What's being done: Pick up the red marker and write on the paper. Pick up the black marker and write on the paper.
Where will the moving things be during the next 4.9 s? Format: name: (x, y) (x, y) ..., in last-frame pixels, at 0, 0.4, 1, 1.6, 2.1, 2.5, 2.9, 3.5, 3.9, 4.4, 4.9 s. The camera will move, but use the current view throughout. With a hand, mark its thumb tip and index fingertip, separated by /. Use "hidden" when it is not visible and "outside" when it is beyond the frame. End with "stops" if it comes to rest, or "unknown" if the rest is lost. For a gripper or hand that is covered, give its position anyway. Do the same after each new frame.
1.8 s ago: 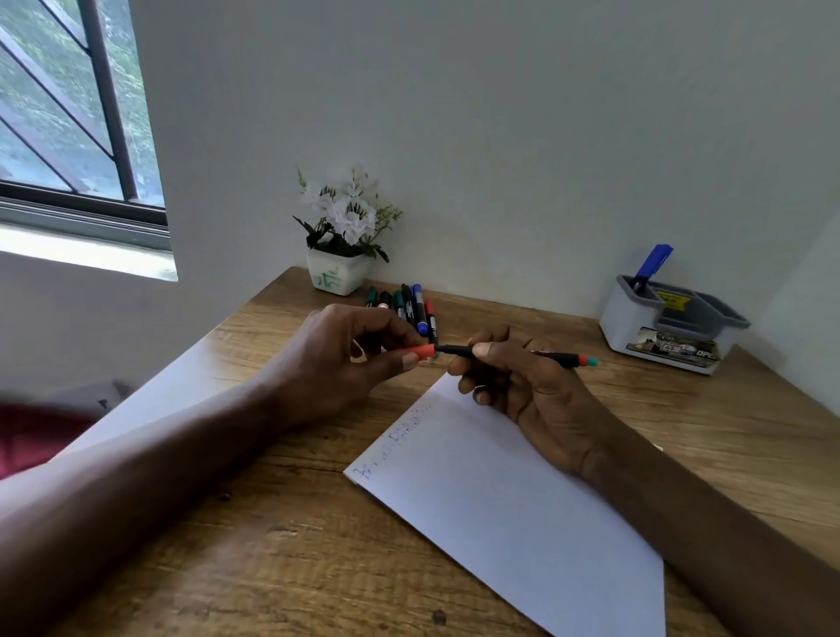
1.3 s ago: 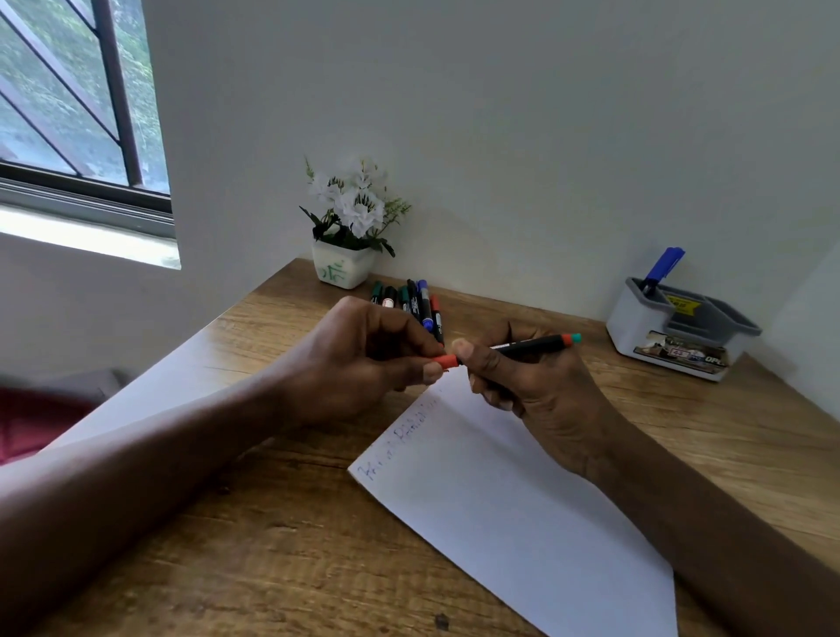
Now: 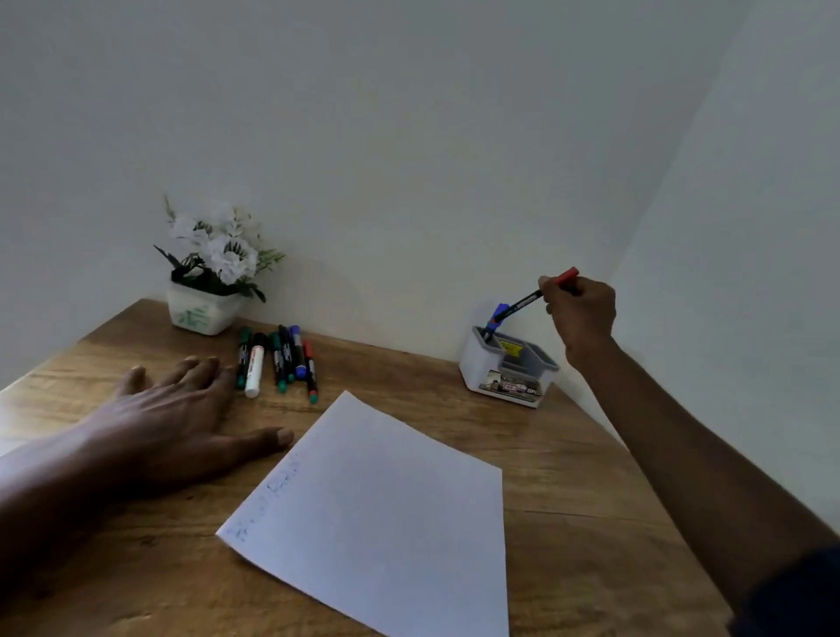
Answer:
red marker with black barrel: (530, 298) (504, 327) (496, 329) stops
red marker cap: (564, 277) (515, 314) (503, 317) stops
red marker with black barrel: (311, 373) (311, 373) (311, 373) (312, 361) (346, 380) (360, 419) (371, 423) (379, 427) (409, 412) (374, 426) (360, 400)
red marker cap: (308, 349) (308, 349) (308, 349) (302, 339) (313, 363) (312, 407) (311, 399) (268, 414) (257, 414) stops
right hand: (539, 276)/(542, 288) (500, 327)/(514, 328) (418, 322)/(414, 322) (308, 374)/(316, 359) (354, 395)/(332, 391) (333, 417)/(331, 427) (337, 407)/(321, 393) (361, 401)/(347, 390) (353, 395)/(354, 413) (317, 445)/(314, 431) (315, 424)/(323, 438)

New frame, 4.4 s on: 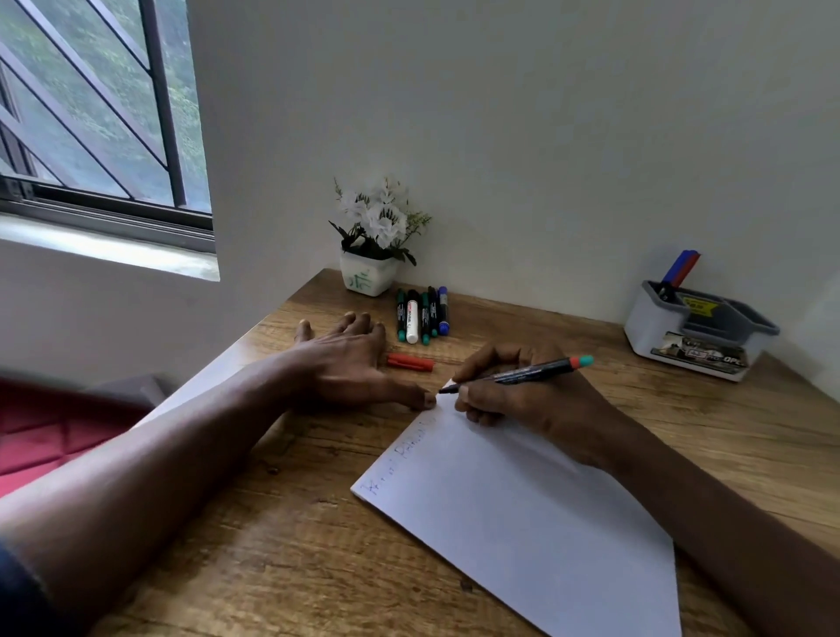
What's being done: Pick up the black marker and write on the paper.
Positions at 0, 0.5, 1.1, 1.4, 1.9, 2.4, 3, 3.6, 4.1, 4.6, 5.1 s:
red marker with black barrel: (517, 376) (504, 350) (504, 349) (505, 348) (509, 349) (512, 346) (511, 345) (513, 345) (533, 340) (546, 342) (535, 346)
red marker cap: (409, 361) (409, 361) (409, 361) (409, 361) (409, 361) (409, 361) (409, 361) (409, 361) (409, 361) (419, 344) (440, 341)
left hand: (432, 395)/(382, 326) (430, 393)/(389, 328) (429, 396)/(389, 330) (428, 395)/(388, 331) (433, 401)/(390, 334) (426, 395)/(391, 331) (435, 406)/(393, 335) (429, 396)/(393, 331) (435, 396)/(397, 329) (411, 346)/(416, 339) (430, 348)/(436, 338)
right hand: (462, 392)/(459, 379) (460, 373)/(468, 387) (460, 369)/(470, 388) (459, 373)/(466, 387) (461, 372)/(467, 385) (465, 367)/(469, 379) (466, 367)/(472, 381) (467, 364)/(472, 378) (483, 352)/(484, 368) (523, 327)/(482, 330) (507, 340)/(494, 340)

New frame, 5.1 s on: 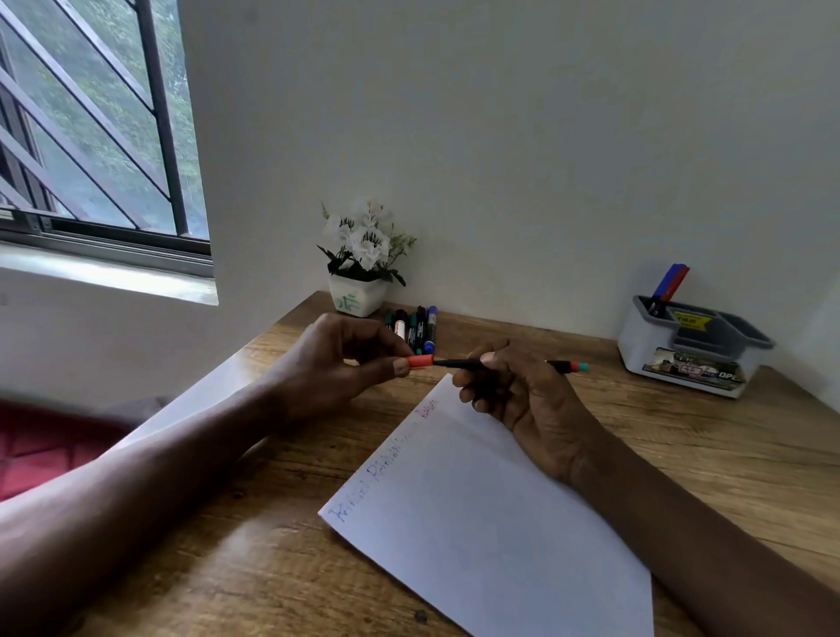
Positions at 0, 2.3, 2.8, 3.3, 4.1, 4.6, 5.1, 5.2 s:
red marker with black barrel: (509, 365) (695, 269) (645, 292) stops
red marker cap: (416, 361) (734, 228) (650, 275) stops
blue marker with black barrel: (430, 330) (430, 330) (430, 330) (434, 328) (439, 326) (462, 359) (478, 381) (479, 380)
blue marker cap: (432, 311) (432, 311) (432, 311) (430, 308) (427, 304) (425, 349) (443, 362) (443, 359)
right hand: (482, 359)/(468, 360) (697, 256)/(715, 263) (641, 301)/(679, 310) (611, 265)/(605, 268) (420, 319)/(440, 314) (445, 360)/(436, 354) (444, 365)/(444, 366) (447, 365)/(476, 389)

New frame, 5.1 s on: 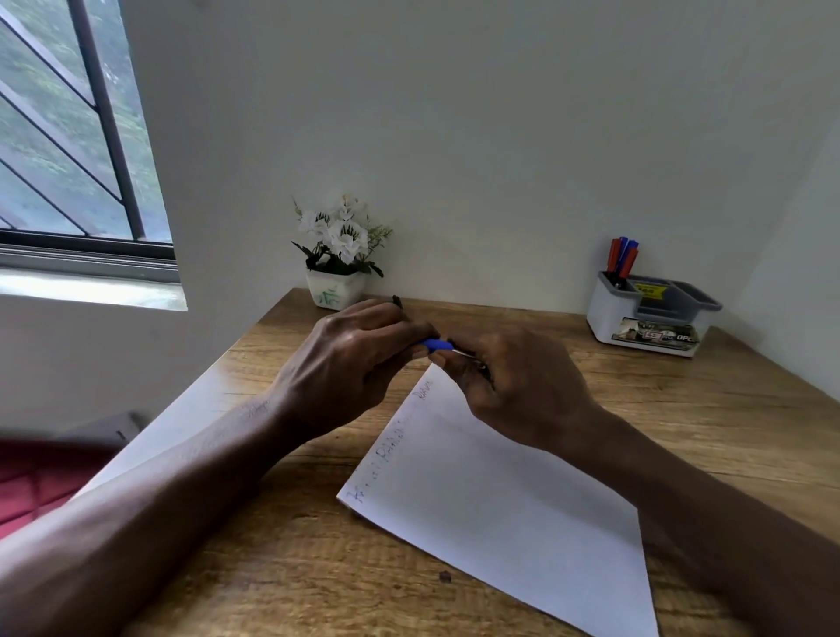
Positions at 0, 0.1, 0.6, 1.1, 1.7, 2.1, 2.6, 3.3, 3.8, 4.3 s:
blue marker with black barrel: (474, 360) (474, 359) (488, 359) (510, 359) (488, 368) (481, 362) (484, 362) (492, 360) stops
blue marker cap: (437, 345) (437, 343) (380, 362) (376, 369) stops
white sheet of paper: (499, 489) (499, 489) (499, 489) (484, 487) (470, 508) stops
left hand: (421, 339)/(426, 322) (416, 334)/(422, 318) (382, 368)/(391, 349) (421, 392)/(365, 344) (415, 396)/(368, 344) (419, 400)/(368, 342) (408, 397)/(371, 345) stops
right hand: (441, 348)/(437, 349) (443, 348)/(470, 369) (482, 359)/(453, 326) (455, 350)/(455, 361) (441, 385)/(444, 387) (438, 384)/(458, 394) (439, 384)/(464, 393) (447, 376)/(464, 386) stops

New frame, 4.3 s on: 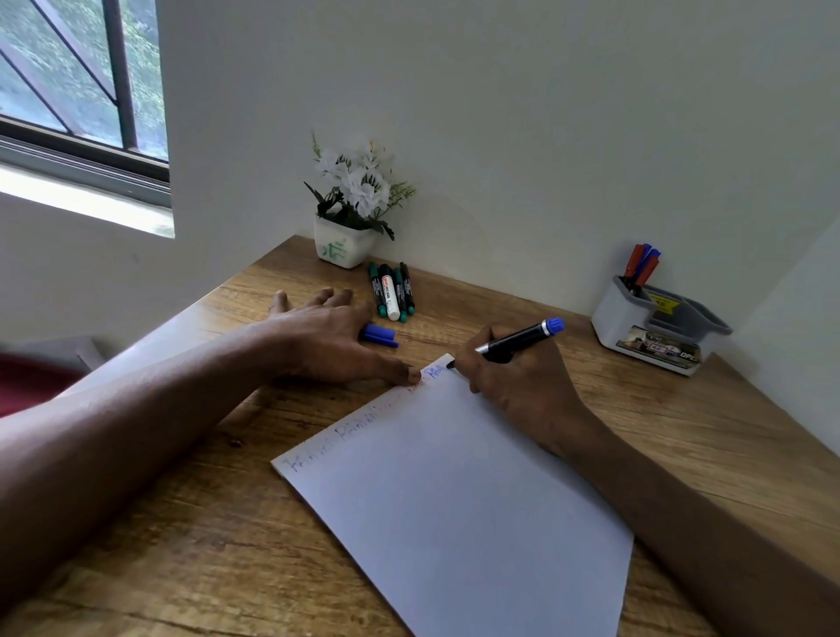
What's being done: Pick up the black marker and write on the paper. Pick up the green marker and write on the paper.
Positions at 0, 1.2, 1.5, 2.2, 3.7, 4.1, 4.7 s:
blue marker with black barrel: (508, 344) (528, 331) (549, 318) (508, 330) (724, 271) (753, 276) hidden
blue marker cap: (378, 335) (378, 335) (377, 332) (422, 328) (785, 264) (797, 253) hidden
left hand: (415, 371)/(376, 314) (418, 361)/(385, 300) (393, 341)/(405, 325) (432, 344)/(441, 321) unknown
right hand: (459, 354)/(468, 366) (482, 324)/(476, 326) (524, 310)/(499, 307) (484, 329)/(474, 329) (728, 257)/(738, 269) (764, 257)/(771, 274) (727, 247)/(742, 227)

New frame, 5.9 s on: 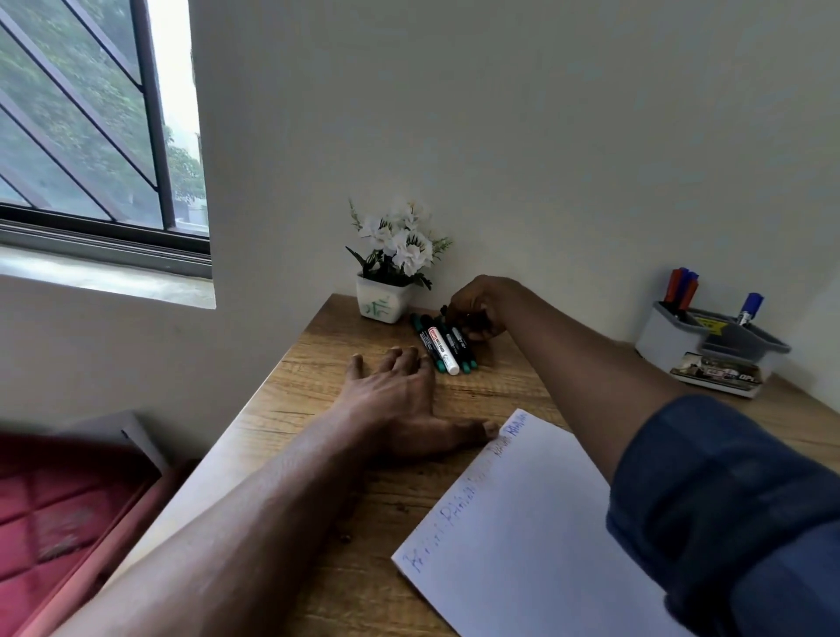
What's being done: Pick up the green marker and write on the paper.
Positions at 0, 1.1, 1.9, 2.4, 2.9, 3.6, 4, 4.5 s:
black marker with green end: (461, 336) (580, 363) (577, 453) (600, 462) (546, 449) (557, 462) (573, 454) (560, 464)
black marker cap: (448, 314) (497, 344) (447, 389) stops
white sheet of paper: (541, 541) (541, 541) (585, 541) (604, 514) (612, 532) stops
left hand: (492, 423)/(430, 348) (487, 345)/(498, 328) (489, 412)/(413, 351) (471, 427)/(410, 361) (460, 447)/(410, 360) (471, 455)/(415, 364) (478, 461)/(416, 365) (473, 456)/(416, 364)
right hand: (453, 321)/(454, 322) (554, 356)/(528, 331) (505, 482)/(521, 437) (500, 451)/(481, 459) (466, 492)/(477, 489) (469, 502)/(485, 505) (482, 500)/(501, 502) (476, 502)/(489, 506)

